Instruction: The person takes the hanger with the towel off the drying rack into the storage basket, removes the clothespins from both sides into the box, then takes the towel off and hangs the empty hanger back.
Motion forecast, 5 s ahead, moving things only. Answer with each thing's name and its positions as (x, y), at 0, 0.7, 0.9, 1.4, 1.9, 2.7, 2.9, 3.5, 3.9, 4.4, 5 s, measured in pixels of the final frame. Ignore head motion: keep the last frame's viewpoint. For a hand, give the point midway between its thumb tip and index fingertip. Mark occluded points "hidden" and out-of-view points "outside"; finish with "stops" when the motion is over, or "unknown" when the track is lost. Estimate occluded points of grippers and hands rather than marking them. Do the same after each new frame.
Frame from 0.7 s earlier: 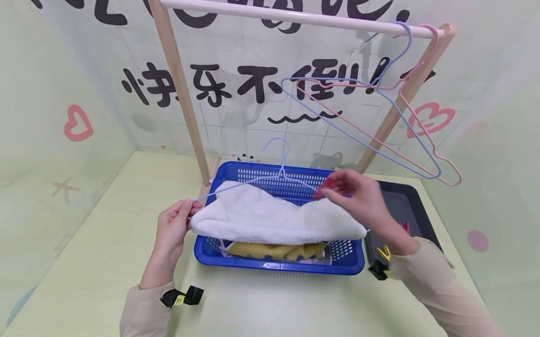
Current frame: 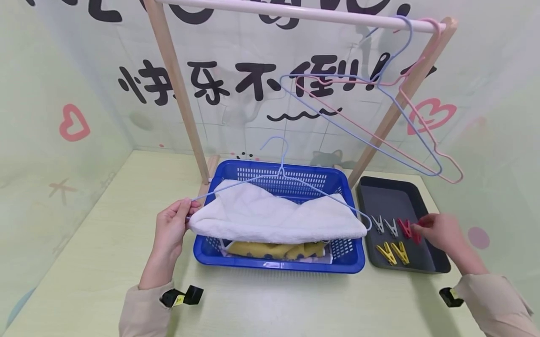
light blue wire hanger: (282, 173) (275, 170) (275, 169) (278, 161) (273, 148) (258, 139) (257, 138) (265, 142) (256, 143) (256, 144) (263, 146)
white towel: (275, 219) (275, 215) (275, 215) (277, 211) (273, 206) (275, 207) (276, 208) (277, 211) (276, 212) (279, 214) (279, 216)
red clothespin: (416, 233) (417, 258) (417, 258) (417, 256) stops
left hand: (187, 201) (185, 201) (185, 202) (184, 194) (176, 182) (160, 169) (159, 170) (166, 171) (160, 172) (159, 171) (164, 171)
right hand: (407, 226) (405, 251) (406, 249) (369, 216) (343, 217) (340, 252) (336, 250) (334, 200) (332, 226) (343, 248) (333, 215)

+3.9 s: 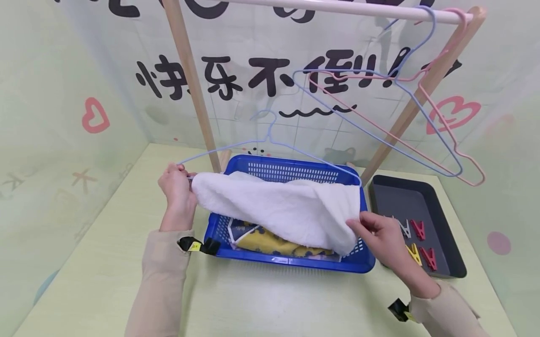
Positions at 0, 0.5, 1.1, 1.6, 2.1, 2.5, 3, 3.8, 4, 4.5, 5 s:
right hand: (341, 226) (351, 248) (343, 215) (343, 245) (346, 233) (326, 213) (324, 227) (338, 228) (343, 205) (331, 227) (330, 233)

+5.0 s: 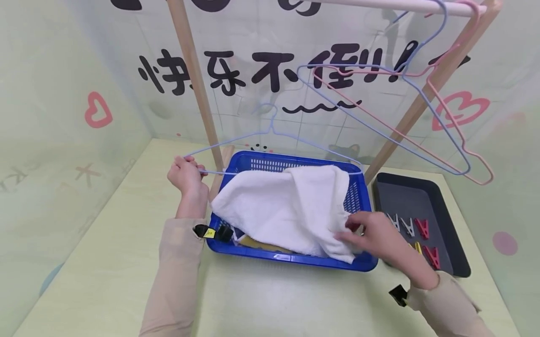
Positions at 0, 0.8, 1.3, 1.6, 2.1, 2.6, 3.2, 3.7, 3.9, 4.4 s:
light blue wire hanger: (272, 130) (276, 133) (272, 129) (271, 129) (275, 129) (279, 137) (295, 155) (301, 139) (328, 102) hidden
left hand: (177, 156) (180, 155) (177, 154) (176, 155) (178, 154) (182, 156) (194, 159) (203, 164) (201, 171) unknown
right hand: (334, 231) (330, 216) (336, 238) (336, 232) (338, 224) (356, 182) (342, 192) (366, 182) (392, 167) unknown

